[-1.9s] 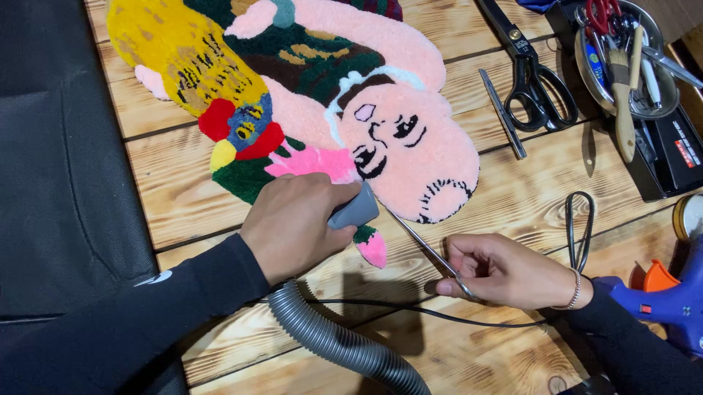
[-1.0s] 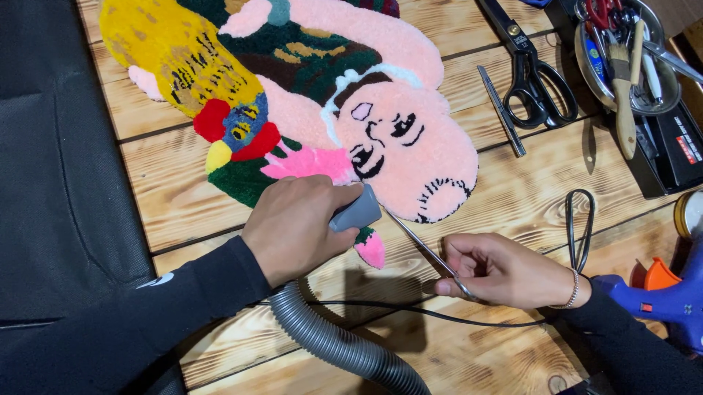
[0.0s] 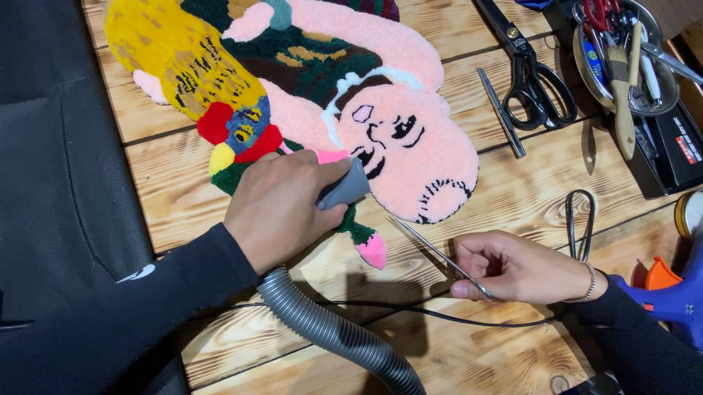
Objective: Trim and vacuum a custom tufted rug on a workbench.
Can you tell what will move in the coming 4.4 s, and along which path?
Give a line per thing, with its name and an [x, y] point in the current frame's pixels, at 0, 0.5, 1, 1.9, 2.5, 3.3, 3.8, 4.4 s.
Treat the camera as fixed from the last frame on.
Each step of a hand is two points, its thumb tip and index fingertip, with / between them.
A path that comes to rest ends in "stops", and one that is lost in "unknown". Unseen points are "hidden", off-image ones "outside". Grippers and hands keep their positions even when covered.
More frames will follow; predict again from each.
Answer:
silver trimming scissors: [439, 255] [417, 224] [420, 216] [430, 206] [428, 201] [424, 200] [425, 200] [424, 231]
left hand: [339, 209]/[341, 170] [331, 212]/[336, 175] [333, 214]/[337, 176] [337, 219]/[343, 184] [336, 218]/[341, 185] [333, 217]/[341, 188] [332, 219]/[340, 184] [330, 216]/[335, 181]
right hand: [455, 295]/[484, 275] [439, 235]/[446, 261] [453, 214]/[440, 244] [449, 243]/[452, 208] [457, 237]/[459, 207] [461, 232]/[450, 201] [463, 230]/[452, 202] [437, 263]/[465, 263]

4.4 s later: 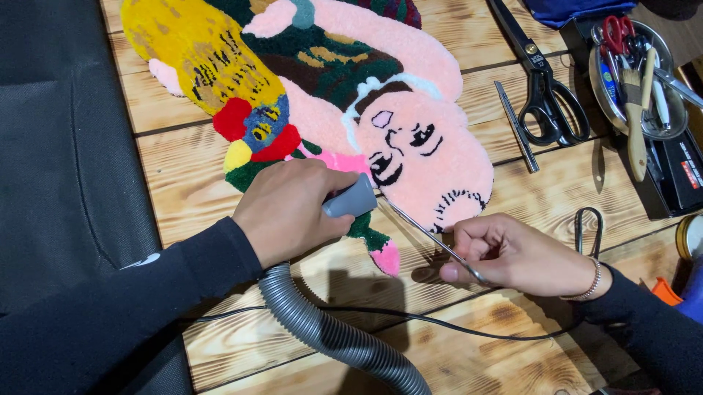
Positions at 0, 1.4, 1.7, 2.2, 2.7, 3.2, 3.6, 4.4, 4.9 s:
silver trimming scissors: [435, 239] [423, 239] [421, 235] [416, 247] stops
right hand: [447, 271]/[474, 273] [435, 260]/[455, 274] [430, 259]/[450, 273] [418, 273]/[447, 282] [414, 264]/[441, 273] [417, 267]/[445, 276] stops

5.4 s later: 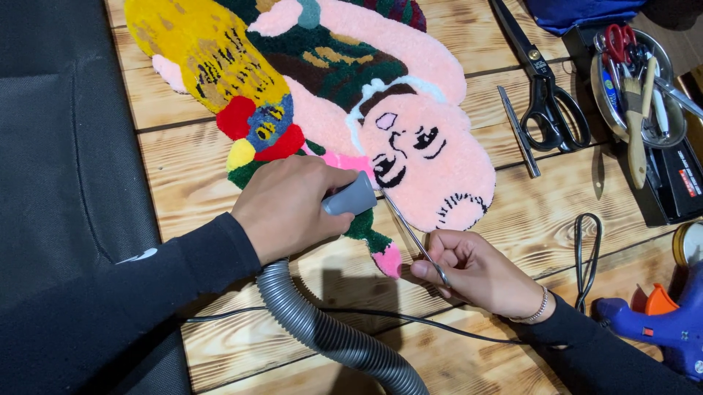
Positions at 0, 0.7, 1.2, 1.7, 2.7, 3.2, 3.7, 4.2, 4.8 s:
silver trimming scissors: [415, 239] [415, 239] [414, 236] [415, 240] [417, 238] [417, 238] [415, 237] [415, 243] [429, 235]
left hand: [346, 220]/[351, 190] [348, 220]/[350, 198] [350, 219]/[352, 199] [350, 220]/[355, 195] [351, 221]/[354, 198] [350, 221]/[355, 196] [348, 219]/[354, 186] [345, 216]/[354, 183] [331, 215]/[341, 172]
right hand: [416, 265]/[441, 277] [415, 267]/[441, 278] [417, 265]/[439, 275] [418, 270]/[441, 278] [418, 266]/[444, 277] [419, 266]/[442, 275] [418, 267]/[442, 276] [418, 272]/[440, 281] [443, 264]/[467, 266]

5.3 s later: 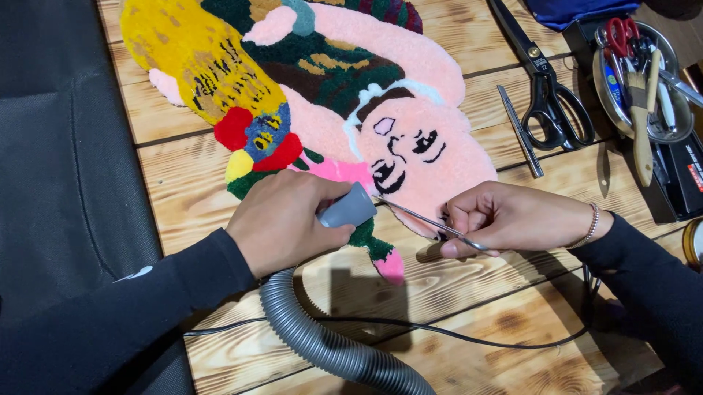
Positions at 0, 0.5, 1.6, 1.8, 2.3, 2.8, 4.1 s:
silver trimming scissors: [433, 223] [429, 222] [430, 204] [429, 203] [429, 204] [427, 209] [423, 227]
right hand: [447, 253]/[478, 251] [447, 256]/[481, 241] [443, 223]/[485, 211] [448, 221]/[479, 210] [452, 223]/[477, 200] [453, 222]/[483, 207] [430, 264]/[468, 239]

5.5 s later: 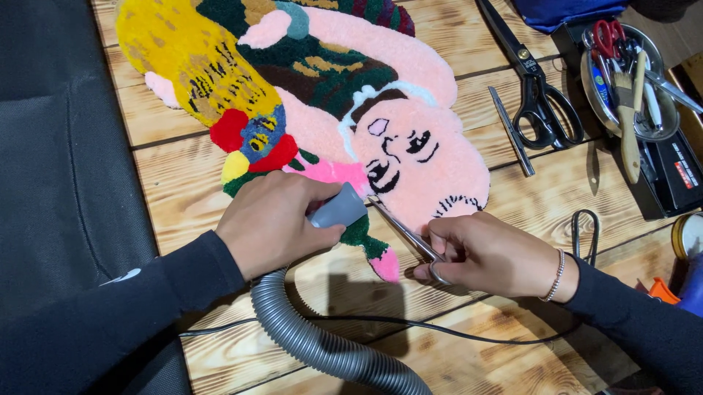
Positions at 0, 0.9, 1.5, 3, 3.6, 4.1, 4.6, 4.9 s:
gray ribbed vacuum hose with nozzle: [288, 326] [284, 328] [280, 327] [302, 318] [267, 321] [269, 324] [280, 319] [284, 319]
silver trimming scissors: [414, 238] [428, 210] [431, 211] [438, 208] [426, 214] [425, 216] [414, 242] [404, 240]
left hand: [337, 232]/[341, 194] [338, 233]/[341, 198] [333, 232]/[342, 195] [347, 218]/[346, 201] [323, 221]/[323, 176] [323, 225]/[328, 178] [338, 227]/[344, 183] [343, 230]/[352, 194]
right hand: [425, 274]/[448, 257] [448, 219]/[458, 239] [454, 223]/[475, 228] [464, 223]/[480, 232] [443, 229]/[466, 238] [444, 231]/[467, 237] [422, 263]/[441, 277] [409, 259]/[425, 279]

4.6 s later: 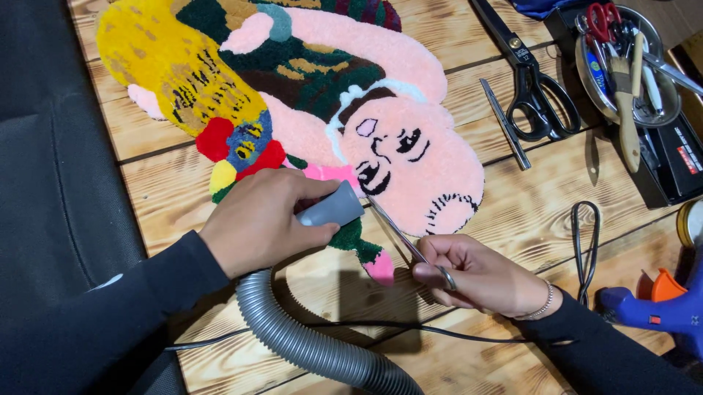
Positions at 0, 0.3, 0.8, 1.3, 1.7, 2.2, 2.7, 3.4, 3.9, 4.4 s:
silver trimming scissors: [411, 245] [400, 243] [394, 245] [395, 245] [395, 242] [396, 245] [398, 245] [402, 244] [406, 244] [407, 236]
right hand: [419, 266]/[439, 280] [406, 263]/[423, 283] [398, 268]/[412, 283] [401, 267]/[418, 281] [403, 263]/[419, 279] [402, 267]/[416, 282] [403, 266]/[420, 283] [401, 280]/[441, 272] [405, 281]/[433, 261] [410, 270]/[423, 246]

